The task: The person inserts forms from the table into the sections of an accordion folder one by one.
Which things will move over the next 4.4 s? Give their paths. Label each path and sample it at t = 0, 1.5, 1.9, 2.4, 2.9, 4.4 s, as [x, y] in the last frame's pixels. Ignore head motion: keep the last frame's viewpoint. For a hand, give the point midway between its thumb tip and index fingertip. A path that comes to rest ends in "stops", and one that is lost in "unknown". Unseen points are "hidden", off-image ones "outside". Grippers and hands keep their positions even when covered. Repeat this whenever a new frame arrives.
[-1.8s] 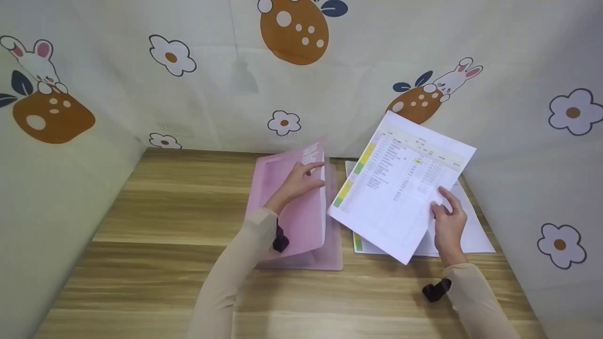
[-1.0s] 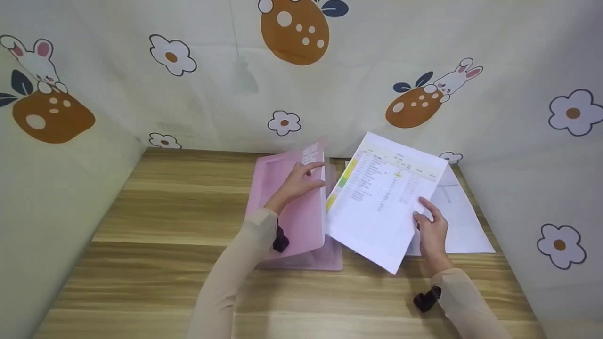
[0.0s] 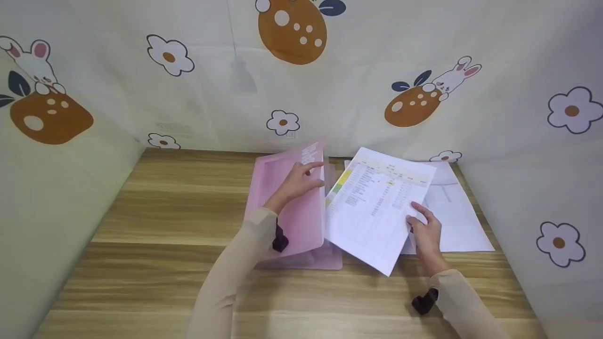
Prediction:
printed form with yellow and green edge: [379, 208] [353, 204] [341, 208] [338, 205] [336, 204] [333, 205]
right hand: [407, 213] [382, 205] [369, 203] [358, 197] [350, 195] [335, 223]

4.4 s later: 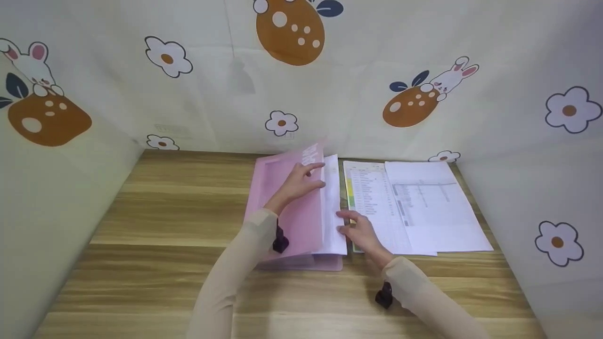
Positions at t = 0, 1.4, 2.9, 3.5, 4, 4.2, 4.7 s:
right hand: [334, 224] [321, 224] [338, 212] [376, 203] [408, 205] [420, 205] [444, 210]

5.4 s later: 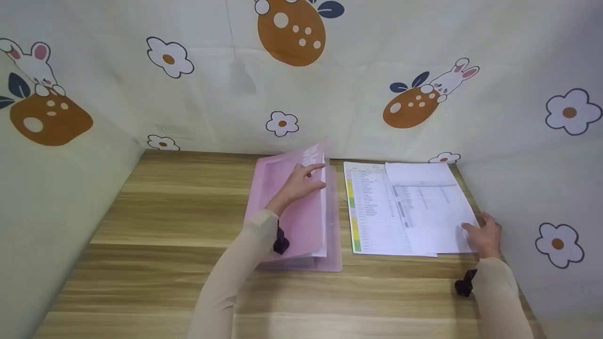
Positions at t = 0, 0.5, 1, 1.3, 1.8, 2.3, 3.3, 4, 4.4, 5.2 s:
white form with grey table: [434, 205] [434, 206] [429, 208] [428, 207] [427, 208] [427, 208] [424, 207] [425, 208] [427, 204] [418, 196]
right hand: [471, 221] [469, 224] [464, 227] [463, 228] [463, 230] [461, 231] [457, 229] [452, 224] [459, 216] [451, 211]

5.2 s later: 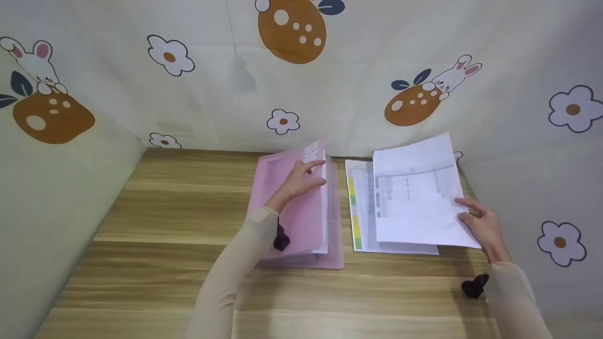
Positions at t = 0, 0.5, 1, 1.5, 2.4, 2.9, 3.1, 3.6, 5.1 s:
white form with grey table: [419, 194] [401, 192] [389, 196] [377, 200] [374, 203] [372, 204] [373, 201] [371, 200] [347, 204]
right hand: [453, 209] [433, 213] [419, 219] [407, 223] [402, 226] [400, 226] [401, 224] [397, 222] [372, 218]

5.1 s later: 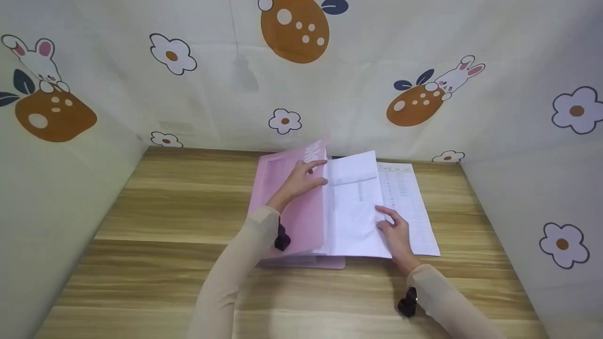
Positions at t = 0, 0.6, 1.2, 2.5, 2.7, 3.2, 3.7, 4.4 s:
white form with grey table: [349, 204] [343, 206] [342, 208] [335, 207] [335, 207] [334, 208] [336, 204] [329, 208]
right hand: [374, 218] [359, 219] [356, 219] [339, 218] [338, 220] [337, 218] [339, 217] [329, 218]

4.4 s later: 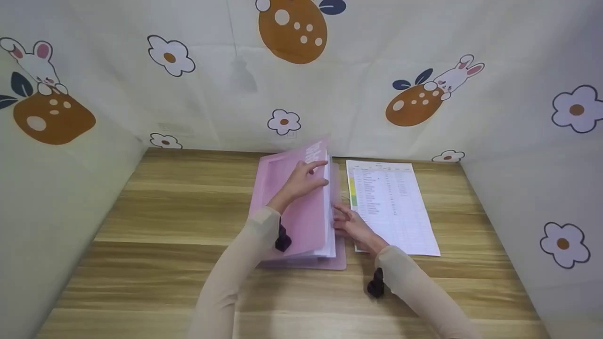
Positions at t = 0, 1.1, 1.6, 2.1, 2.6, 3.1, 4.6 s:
right hand: [328, 218] [330, 216] [359, 201] [393, 195] [417, 201] [421, 207] [414, 214]

